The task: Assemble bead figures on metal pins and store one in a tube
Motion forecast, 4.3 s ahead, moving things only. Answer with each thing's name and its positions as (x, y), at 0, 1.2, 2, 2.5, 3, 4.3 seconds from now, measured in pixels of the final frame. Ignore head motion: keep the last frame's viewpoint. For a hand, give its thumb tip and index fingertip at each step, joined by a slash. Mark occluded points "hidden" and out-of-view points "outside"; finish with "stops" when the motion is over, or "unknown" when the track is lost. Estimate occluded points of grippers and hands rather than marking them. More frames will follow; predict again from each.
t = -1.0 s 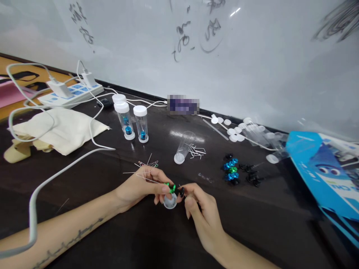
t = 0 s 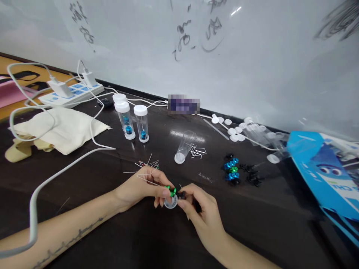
left hand: (172, 193)/(173, 191) (172, 194)/(172, 191) (172, 196)/(173, 193) (173, 196)/(173, 192) (173, 196)/(173, 193) (174, 202)/(173, 197)
right hand: (178, 198)/(179, 200) (177, 199)/(179, 197) (176, 200)/(179, 205) (177, 201)/(178, 203) (178, 201)/(179, 206) (182, 202)/(182, 217)

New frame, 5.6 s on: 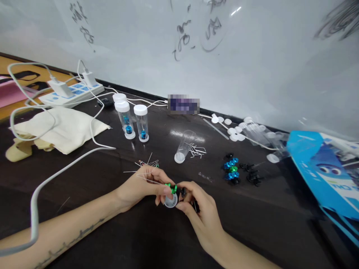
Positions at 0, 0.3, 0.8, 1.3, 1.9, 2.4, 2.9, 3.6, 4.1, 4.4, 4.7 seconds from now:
green and black bead figure on metal pins: (175, 190) (175, 190) (175, 191) (175, 192) (175, 194) (175, 198) (175, 191) (176, 200) (175, 192) (175, 194) (174, 189)
left hand: (173, 191)/(174, 188) (173, 192)/(174, 189) (173, 191)/(173, 188) (173, 193)/(174, 190) (174, 196)/(174, 193) (173, 206)/(174, 197) (172, 194)/(174, 189) (173, 204)/(174, 196) (172, 195)/(174, 190) (172, 196)/(173, 190) (172, 191)/(173, 187)
right hand: (178, 199)/(177, 193) (181, 194)/(180, 196) (178, 202)/(183, 200) (179, 201)/(184, 201) (177, 203)/(180, 200) (181, 199)/(181, 210) (196, 196)/(179, 203) (189, 201)/(181, 219) (187, 201)/(182, 210) (188, 201)/(182, 215) (197, 209)/(179, 192)

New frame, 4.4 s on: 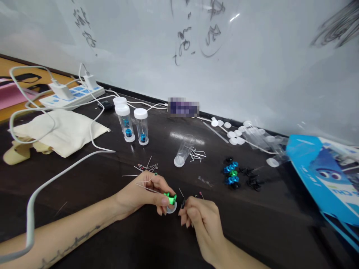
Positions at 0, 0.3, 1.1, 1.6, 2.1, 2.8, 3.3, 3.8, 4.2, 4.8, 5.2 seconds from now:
green and black bead figure on metal pins: (174, 200) (173, 194) (171, 189) (172, 191) (175, 200) (175, 200) (174, 199) (175, 199) (176, 204) stops
left hand: (171, 202)/(172, 196) (171, 197)/(172, 193) (170, 191)/(172, 187) (171, 194)/(172, 189) (173, 206)/(174, 198) (173, 204)/(174, 197) (172, 203)/(173, 197) (173, 203)/(174, 197) (175, 206)/(175, 201) (173, 201)/(175, 197) (174, 203)/(175, 199)
right hand: (187, 207)/(181, 221) (197, 216)/(178, 198) (199, 211)/(175, 199) (202, 213)/(185, 184) (187, 202)/(180, 214) (180, 206)/(177, 207) (178, 206)/(176, 202) (177, 208)/(176, 199) (181, 205)/(181, 220) (179, 205)/(178, 208) (179, 206)/(178, 211)

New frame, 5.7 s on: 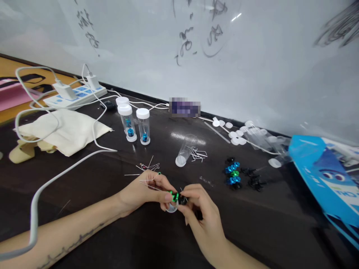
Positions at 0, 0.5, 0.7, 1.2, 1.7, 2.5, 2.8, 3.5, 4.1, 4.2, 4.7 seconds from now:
right hand: (181, 202)/(181, 197) (181, 201)/(182, 211) (180, 202)/(181, 201) (182, 201)/(183, 215) (179, 204)/(180, 202) (179, 204)/(180, 208) (180, 207)/(180, 204) (178, 207)/(180, 204) (179, 205)/(179, 211) (179, 205)/(179, 202) (179, 205)/(180, 212)

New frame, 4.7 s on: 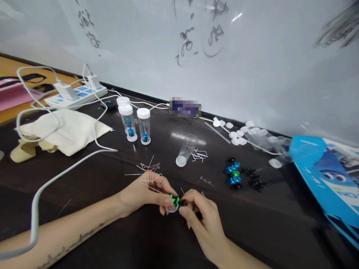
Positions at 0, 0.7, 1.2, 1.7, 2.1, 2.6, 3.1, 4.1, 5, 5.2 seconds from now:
left hand: (175, 202)/(175, 198) (175, 203)/(175, 198) (175, 204)/(175, 199) (175, 200)/(175, 195) (176, 201)/(175, 197) (175, 202)/(175, 198) (175, 201)/(175, 197) (176, 204)/(176, 199) (176, 196)/(176, 193) (176, 194)/(176, 191)
right hand: (180, 205)/(180, 212) (180, 204)/(181, 215) (180, 206)/(181, 217) (179, 205)/(180, 200) (179, 204)/(180, 202) (177, 205)/(180, 210) (179, 204)/(180, 202) (182, 204)/(184, 219) (191, 197)/(181, 202) (195, 198)/(181, 193)

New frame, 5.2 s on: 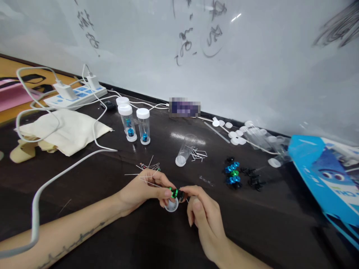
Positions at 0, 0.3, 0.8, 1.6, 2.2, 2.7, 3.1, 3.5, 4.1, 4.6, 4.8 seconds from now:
left hand: (175, 193)/(175, 191) (175, 195)/(175, 192) (175, 195)/(175, 192) (175, 194)/(175, 191) (175, 192)/(176, 190) (175, 192)/(175, 190) (175, 191)/(175, 189) (174, 191)/(175, 189) (174, 191)/(175, 190) (175, 200)/(176, 195) (175, 203)/(176, 197)
right hand: (194, 197)/(180, 193) (195, 197)/(181, 189) (196, 198)/(179, 194) (194, 197)/(179, 195) (194, 197)/(182, 188) (194, 198)/(182, 186) (195, 198)/(182, 184) (196, 198)/(180, 187) (195, 198)/(179, 191) (179, 202)/(179, 197) (180, 204)/(179, 208)

